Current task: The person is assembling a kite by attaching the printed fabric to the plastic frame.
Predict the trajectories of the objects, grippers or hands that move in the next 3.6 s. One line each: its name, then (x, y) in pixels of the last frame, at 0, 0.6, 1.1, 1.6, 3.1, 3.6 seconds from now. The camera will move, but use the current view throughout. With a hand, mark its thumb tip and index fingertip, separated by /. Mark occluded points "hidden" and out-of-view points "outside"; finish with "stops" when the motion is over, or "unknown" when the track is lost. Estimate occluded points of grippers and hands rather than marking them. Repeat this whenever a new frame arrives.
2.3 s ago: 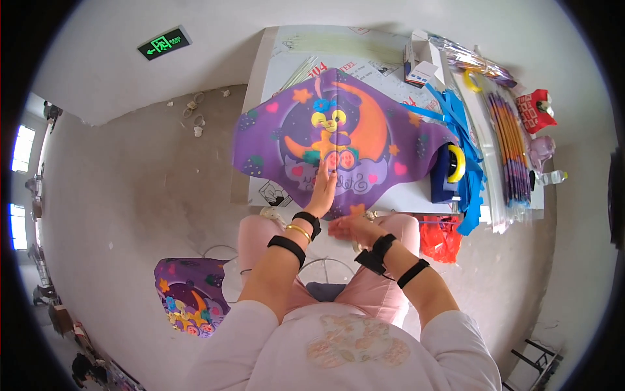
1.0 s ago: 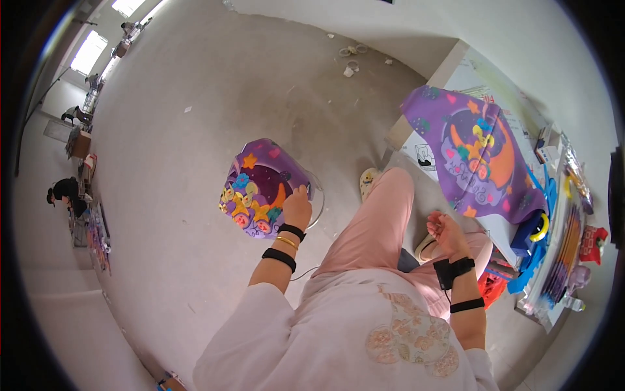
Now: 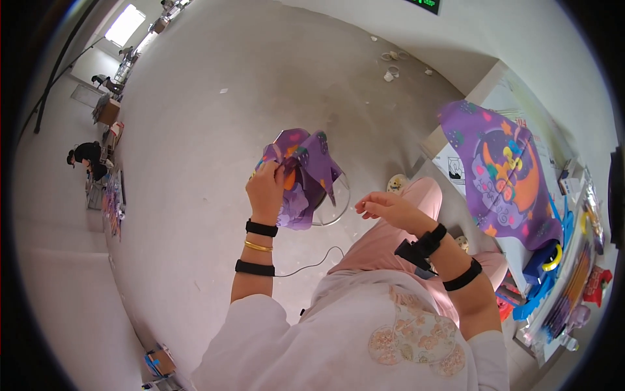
purple printed kite fabric: (298, 176) (307, 164) (523, 174) (569, 259) (554, 226) (546, 246)
purple printed kite fabric: hidden hidden hidden hidden (590, 265) (549, 240)
purple printed kite fabric: hidden hidden hidden hidden (588, 276) (552, 259)
left hand: (280, 167)/(276, 170) (294, 138)/(290, 140) (542, 168)/(537, 162) (584, 233)/(579, 227) (571, 193)/(568, 191) (551, 229)/(539, 221)
right hand: (365, 206)/(357, 208) (337, 200)/(322, 183) (532, 181)/(530, 163) (573, 243)/(571, 240) (588, 251)/(586, 245) (562, 226)/(559, 227)

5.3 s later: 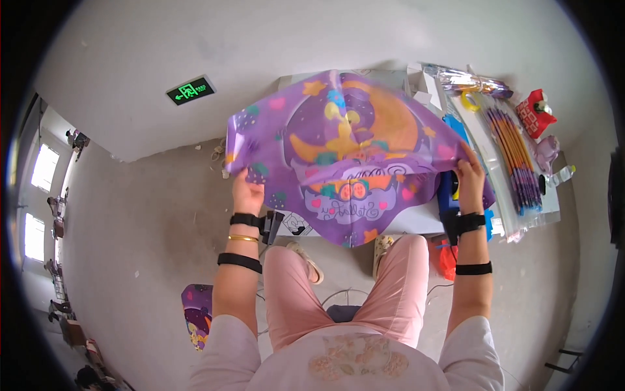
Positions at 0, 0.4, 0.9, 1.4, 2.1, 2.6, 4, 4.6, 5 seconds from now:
purple printed kite fabric: (347, 127) (346, 161) (347, 171) (345, 170) (352, 173) (347, 171) (354, 169) stops
left hand: (243, 162)/(248, 160) (262, 191)/(263, 189) (258, 181)/(249, 177) (355, 209)/(353, 188) (363, 217)/(364, 198) (363, 217)/(359, 195) unknown
right hand: (462, 157)/(463, 139) (440, 181)/(436, 172) (427, 183)/(422, 176) (420, 184)/(419, 177) (429, 194)/(431, 187) (345, 180)/(342, 185) (352, 118)/(347, 119) (357, 191)/(349, 190) (444, 180)/(445, 177)

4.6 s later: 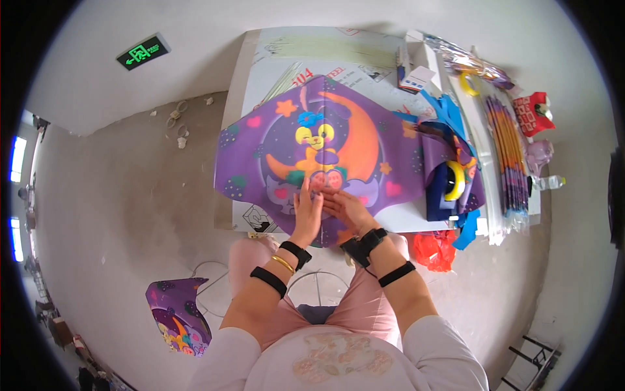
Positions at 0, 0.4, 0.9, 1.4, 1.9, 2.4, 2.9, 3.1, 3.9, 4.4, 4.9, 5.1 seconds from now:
purple printed kite fabric: (449, 156) (449, 156) (455, 142) (475, 157) (374, 191) (308, 196) (258, 259) (250, 237) (307, 285) (319, 207) (323, 158) (320, 152)
purple printed kite fabric: (467, 166) (467, 166) (460, 140) (469, 134) (423, 141) (491, 123) (474, 149) stops
left hand: (325, 197)/(312, 177) (344, 219)/(339, 190) (380, 262)/(382, 237) (453, 263)/(449, 233) (412, 251)/(408, 238) (290, 279)/(292, 258) (223, 366)/(225, 347) (204, 355)/(200, 330) outside/(309, 384) (169, 255)/(174, 239) (193, 181)/(196, 173) (197, 168)/(199, 164)
right hand: (332, 194)/(321, 189) (450, 194)/(450, 189) (496, 157)/(498, 159) (534, 157)/(530, 156) (527, 180)/(519, 181) (551, 165)/(553, 163) (368, 306)/(330, 318) (375, 282)/(358, 273) outside (473, 253)/(491, 242) (461, 189)/(481, 182) (454, 174)/(471, 171)

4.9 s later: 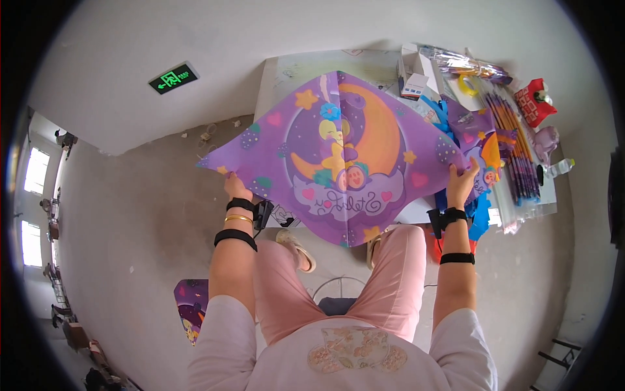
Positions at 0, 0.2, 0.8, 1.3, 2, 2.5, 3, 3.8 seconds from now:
left hand: (232, 171)/(235, 166) (236, 163)/(237, 161) (262, 155)/(251, 147) (343, 185)/(339, 160) (350, 180)/(350, 157) (352, 188)/(353, 167) (342, 197)/(340, 173) unknown
right hand: (454, 165)/(471, 158) (446, 154)/(460, 150) (433, 161)/(435, 159) (429, 170)/(432, 164) (431, 169)/(439, 166) (342, 154)/(342, 159) (330, 143)/(328, 152) (341, 76)/(336, 78)

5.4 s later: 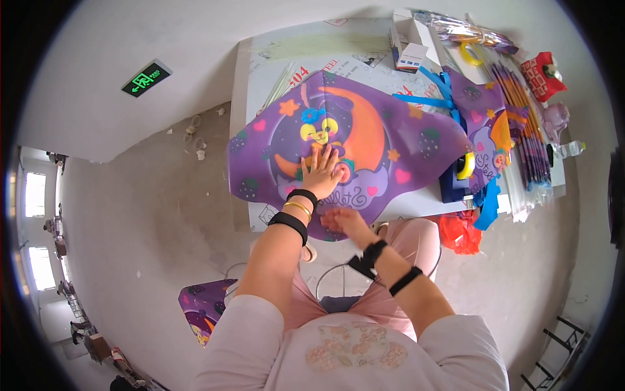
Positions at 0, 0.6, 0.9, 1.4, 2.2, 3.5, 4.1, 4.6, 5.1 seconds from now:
purple printed kite fabric: (485, 127) (485, 127) (485, 127) (504, 122) (410, 217) (348, 206) (331, 184) (335, 162) (341, 160)
left hand: (344, 171)/(337, 151) (365, 181)/(350, 147) (376, 185)/(369, 153) (396, 269)/(395, 246) (365, 251)/(364, 229) (191, 309)/(190, 298) (209, 239)/(212, 232) (220, 192)/(220, 185) (259, 190)/(249, 176)
right hand: (333, 217)/(326, 215) (354, 237)/(350, 240) (487, 188)/(480, 183) (528, 181)/(526, 166) (450, 350)/(437, 347) (511, 306)/(508, 310) (467, 217)/(457, 216) (453, 182)/(451, 182) (450, 184)/(449, 186)

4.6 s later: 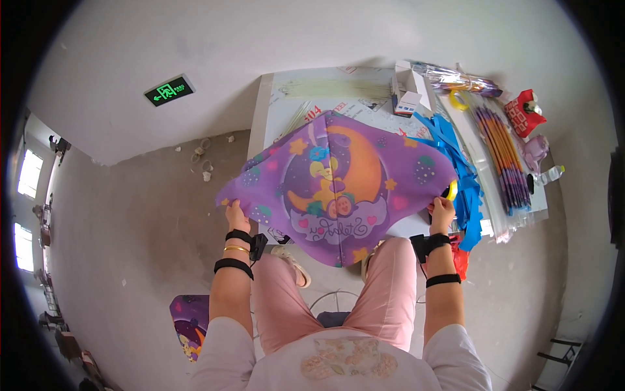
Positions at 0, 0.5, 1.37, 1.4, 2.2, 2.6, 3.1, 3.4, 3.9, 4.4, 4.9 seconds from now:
purple printed kite fabric: (334, 188) (338, 186) (331, 178) (329, 178) (332, 178) (338, 176) (337, 166) (335, 171) (328, 177) (335, 174) (336, 174)
left hand: (236, 198)/(235, 193) (280, 193)/(273, 180) (342, 207)/(338, 183) (342, 208)/(337, 185) (347, 208)/(340, 185) unknown
right hand: (435, 196)/(434, 197) (433, 197)/(432, 199) (430, 187)/(430, 189) (431, 187)/(431, 190) (322, 166)/(320, 172) (327, 117)/(322, 122) (340, 92)/(334, 91) (329, 150)/(322, 155) (331, 155)/(325, 158) (343, 224)/(334, 228) (346, 236)/(343, 239)

